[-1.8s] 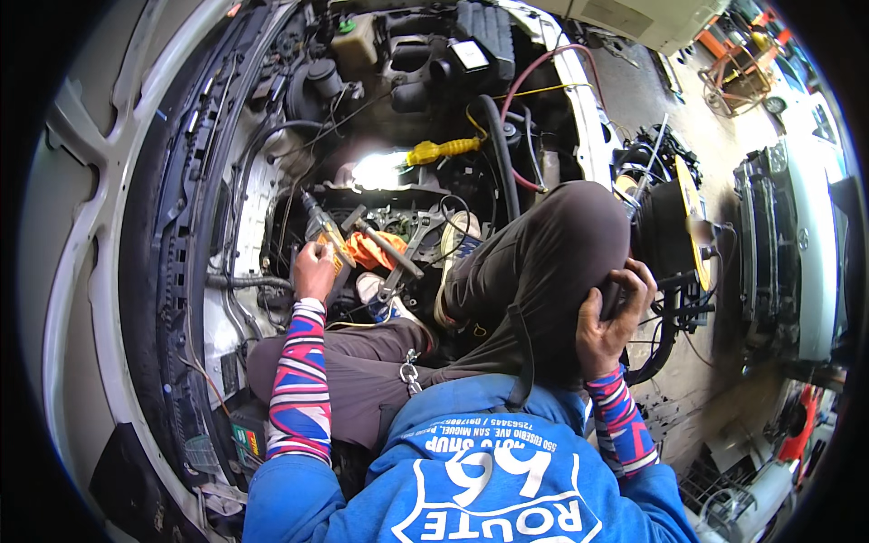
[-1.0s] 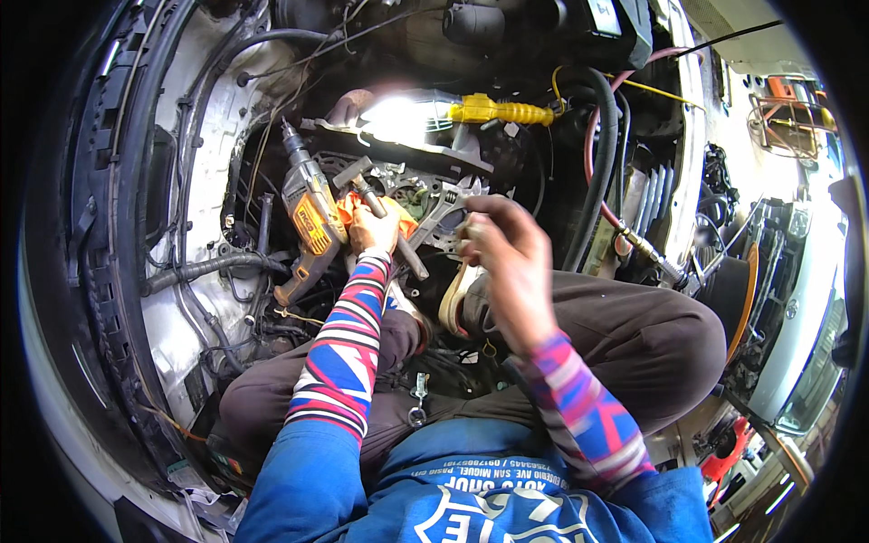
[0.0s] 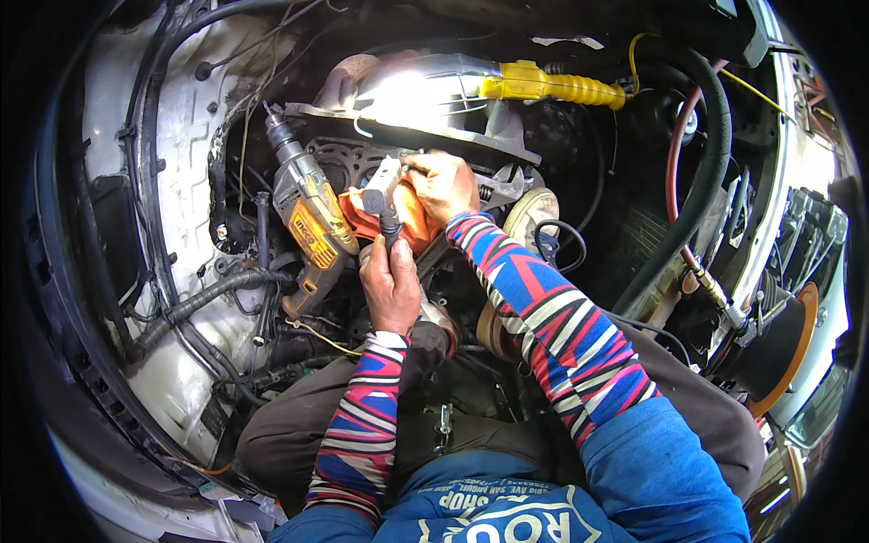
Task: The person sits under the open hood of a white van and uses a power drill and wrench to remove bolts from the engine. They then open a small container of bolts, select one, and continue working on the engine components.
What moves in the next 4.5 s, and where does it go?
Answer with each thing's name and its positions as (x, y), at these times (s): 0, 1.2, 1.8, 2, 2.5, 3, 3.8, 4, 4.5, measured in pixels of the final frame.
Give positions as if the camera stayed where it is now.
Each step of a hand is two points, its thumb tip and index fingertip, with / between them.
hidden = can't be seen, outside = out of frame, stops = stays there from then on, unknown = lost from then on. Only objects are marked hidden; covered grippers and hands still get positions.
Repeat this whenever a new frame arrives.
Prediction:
hammer with dark handle: (387, 213) (396, 205) (375, 217) (361, 202) (355, 220) (530, 302) (792, 85) (755, 54) outside
silver adjustable wrench: (489, 194) (489, 194) (489, 194) (489, 194) (489, 194) (489, 194) (489, 194) (449, 247) (293, 228)
small dark metal extractor bit: (406, 166) (410, 165) (403, 166) (404, 168) (420, 176) hidden hidden hidden hidden
left hand: (399, 239)/(404, 247) (403, 215)/(404, 243) (382, 231)/(391, 256) (372, 226)/(385, 245) (367, 246)/(361, 242) (416, 261)/(422, 251) (442, 244)/(433, 217) (433, 271)/(416, 257) (320, 262)/(312, 224)
right hand: (408, 173)/(405, 162) (407, 170)/(406, 165) (405, 171)/(404, 164) (405, 172)/(405, 168) (424, 182)/(427, 169) (522, 199)/(518, 190) (752, 29)/(759, 43) outside/(690, 3) outside

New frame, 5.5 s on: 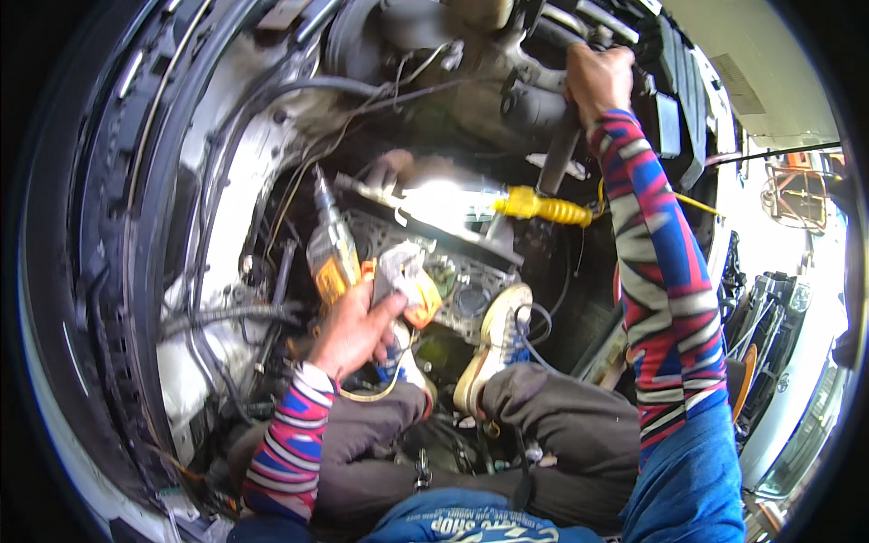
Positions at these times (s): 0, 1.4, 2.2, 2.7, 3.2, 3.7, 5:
hammer with dark handle: (576, 102) (460, 343) stops
silver adjustable wrench: (390, 288) (387, 264) (391, 265) (398, 267) (435, 315) (388, 279) (436, 313)
left hand: (401, 296)/(397, 295) (401, 272)/(385, 281) (403, 272)/(395, 280) (409, 274)/(397, 284) (431, 270)/(429, 283) (395, 284)/(380, 288) (424, 275)/(429, 292)
right hand: (565, 53)/(591, 62) (423, 270)/(427, 242) (421, 266)/(423, 247) (422, 262)/(421, 246) (437, 257)/(425, 245) (438, 266)/(432, 261) (430, 259)/(423, 247)

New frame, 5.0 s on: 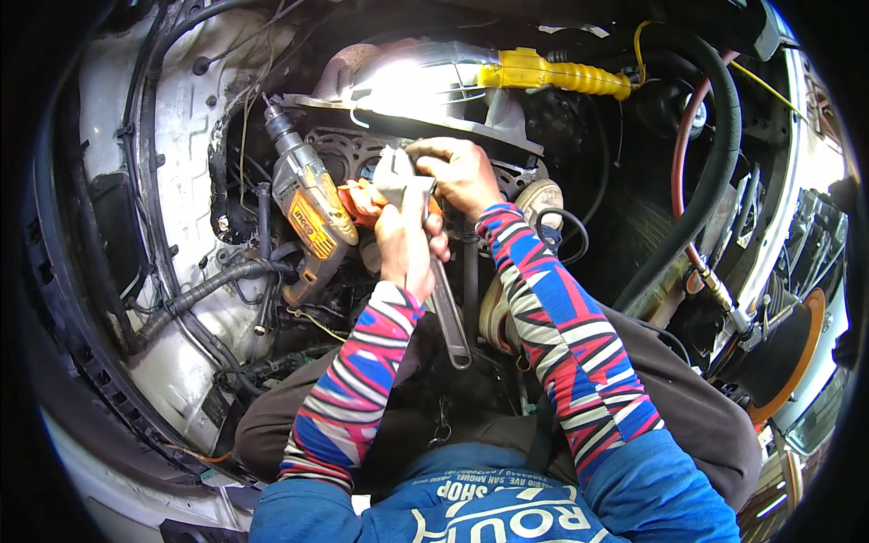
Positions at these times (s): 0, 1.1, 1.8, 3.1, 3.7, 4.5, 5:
silver adjustable wrench: (424, 238) (414, 240) (311, 176) (415, 237) (344, 182) (365, 233) (398, 210)
small dark metal extractor bit: (406, 152) (402, 155) (399, 158) (405, 151) (415, 158) (403, 149) (414, 177)
left hand: (410, 186)/(423, 206) (418, 191)/(419, 211) (357, 172)/(343, 173) (410, 192)/(421, 208) (387, 178)/(371, 183) (372, 206)/(372, 205) (379, 169)/(382, 175)
right hand: (421, 163)/(412, 149) (413, 162)/(405, 152) (412, 170)/(404, 149) (417, 164)/(407, 152) (417, 170)/(407, 150) (400, 158)/(414, 154) (458, 169)/(473, 194)

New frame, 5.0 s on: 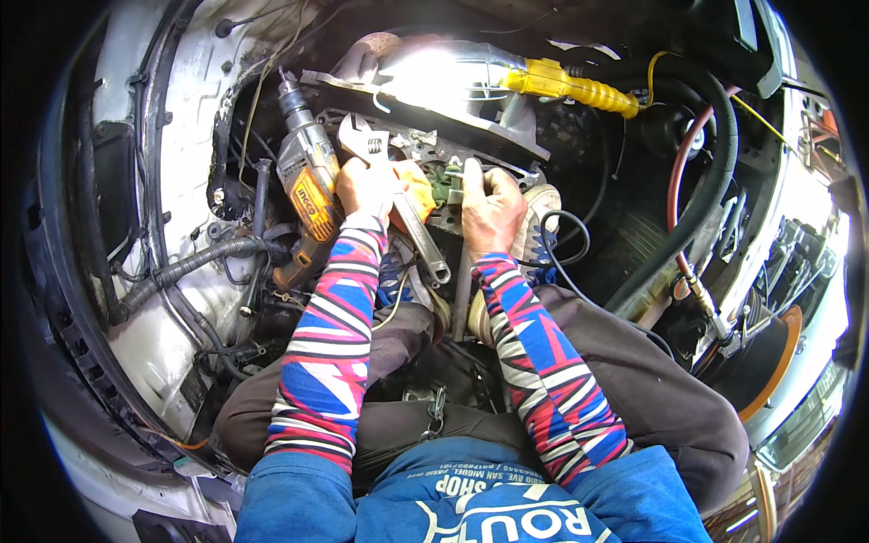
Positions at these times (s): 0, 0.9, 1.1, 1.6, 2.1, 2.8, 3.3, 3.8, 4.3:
small dark metal extractor bit: (426, 167) (459, 246) (424, 344) (445, 533) outside (276, 496) (201, 456) (194, 457) (226, 520)
green case with clear plastic lid: hidden (189, 468) (189, 468) (189, 468) (189, 468) (189, 468) (189, 468) (192, 469) outside
left hand: (384, 158)/(386, 165) (452, 249)/(468, 240) (432, 381)/(437, 360) (442, 541)/(436, 527) outside (285, 504)/(280, 491) (202, 454)/(205, 449) (194, 449)/(196, 442) (230, 524)/(237, 508)
right hand: (467, 165)/(478, 191) (488, 224)/(460, 244) (470, 341)/(433, 359) outside/(443, 520) outside/(435, 538) (454, 407)/(445, 391) (471, 364)/(465, 349) (471, 376)/(465, 358) outside/(353, 500)

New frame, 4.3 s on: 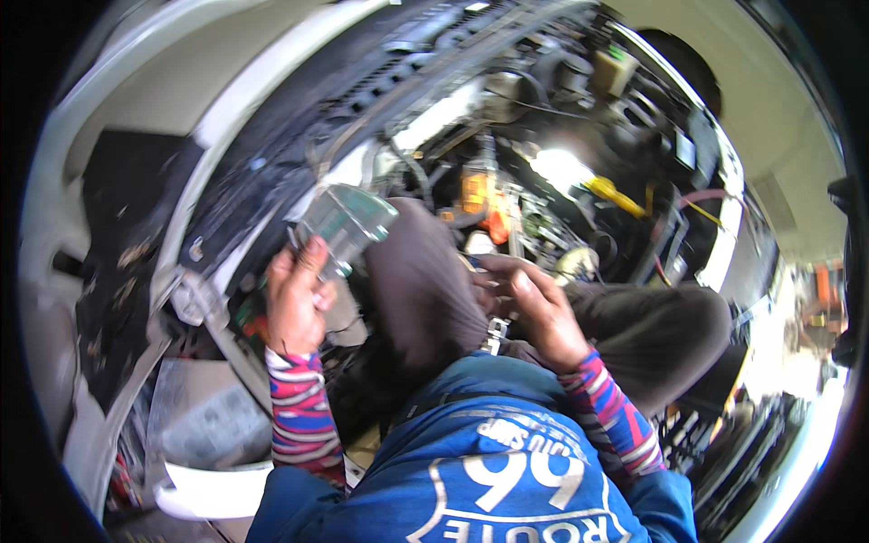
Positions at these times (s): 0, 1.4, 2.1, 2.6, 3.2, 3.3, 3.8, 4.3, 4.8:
small dark metal extractor bit: (295, 242) (519, 306) (513, 303) (526, 312) (517, 294) (514, 290) (520, 288) (525, 293) (521, 312)
green case with clear plastic lid: (342, 227) (564, 324) (567, 316) (568, 321) (564, 315) (563, 315) (569, 311) (567, 310) (558, 308)
left hand: (312, 236)/(319, 248) (538, 316)/(525, 316) (531, 307)/(534, 303) (550, 325)/(541, 321) (528, 293)/(524, 296) (522, 287)/(523, 285) (526, 294)/(530, 289) (526, 294)/(538, 290) (540, 323)/(538, 310)
right hand: (520, 276)/(488, 263) (594, 289)/(532, 294) (604, 283)/(544, 281) (605, 285)/(546, 288) (609, 284)/(551, 280) (609, 283)/(552, 278) (614, 288)/(563, 281) (613, 288)/(561, 278) (598, 282)/(551, 272)

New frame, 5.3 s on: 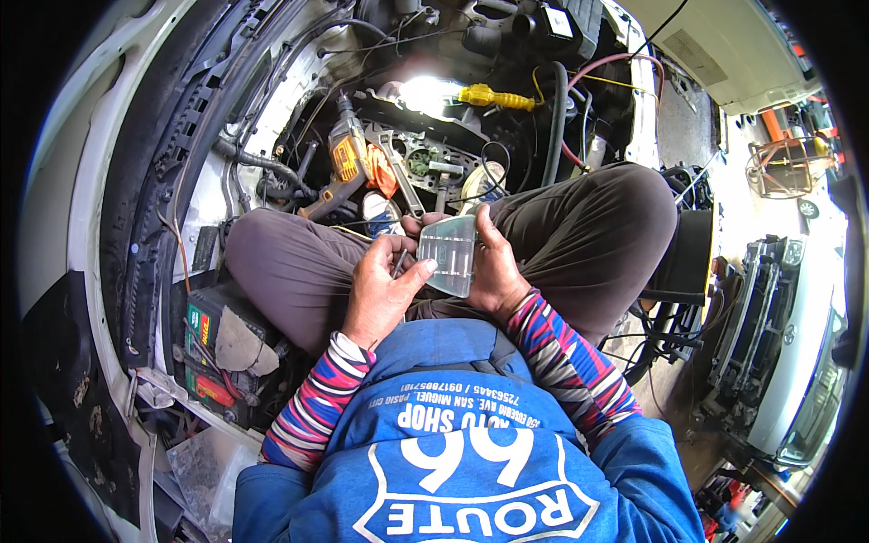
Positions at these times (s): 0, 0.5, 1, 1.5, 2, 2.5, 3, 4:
small dark metal extractor bit: (401, 262) (417, 270) (383, 266) (387, 265) (395, 266) hidden hidden (392, 273)
green case with clear plastic lid: (448, 254) (466, 253) (442, 261) (447, 274) (443, 260) (450, 265) (427, 249) (433, 255)
left hand: (432, 263)/(417, 249) (451, 283)/(437, 261) (417, 267)/(409, 259) (409, 257)/(412, 252) (417, 259)/(418, 254) (438, 300)/(438, 239) (437, 279)/(408, 241) (422, 276)/(415, 256)
right hand: (490, 199)/(423, 214) (508, 198)/(446, 220) (482, 202)/(411, 226) (477, 208)/(408, 258) (481, 203)/(413, 240) (470, 205)/(419, 233) (482, 209)/(415, 221) (458, 225)/(418, 233)

